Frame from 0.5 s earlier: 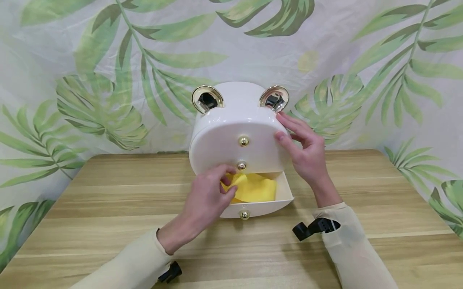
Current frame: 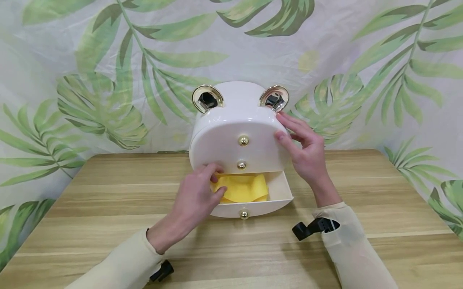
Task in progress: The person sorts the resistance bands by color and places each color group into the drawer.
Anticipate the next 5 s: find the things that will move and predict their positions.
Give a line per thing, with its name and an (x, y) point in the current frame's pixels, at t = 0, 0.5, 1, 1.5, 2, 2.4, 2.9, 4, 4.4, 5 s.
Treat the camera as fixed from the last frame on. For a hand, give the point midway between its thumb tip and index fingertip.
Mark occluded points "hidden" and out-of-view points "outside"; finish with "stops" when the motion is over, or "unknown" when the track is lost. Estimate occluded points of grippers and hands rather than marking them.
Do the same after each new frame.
yellow resistance band: (242, 188) (241, 188) (241, 188) (241, 188) (240, 186) (239, 180) (239, 175) hidden hidden hidden
white drawer with gold knob: (245, 203) (245, 203) (245, 203) (244, 202) (243, 199) (242, 189) (241, 183) (240, 180) stops
left hand: (216, 182) (210, 181) (236, 215) (235, 217) (235, 211) (233, 199) (232, 190) stops

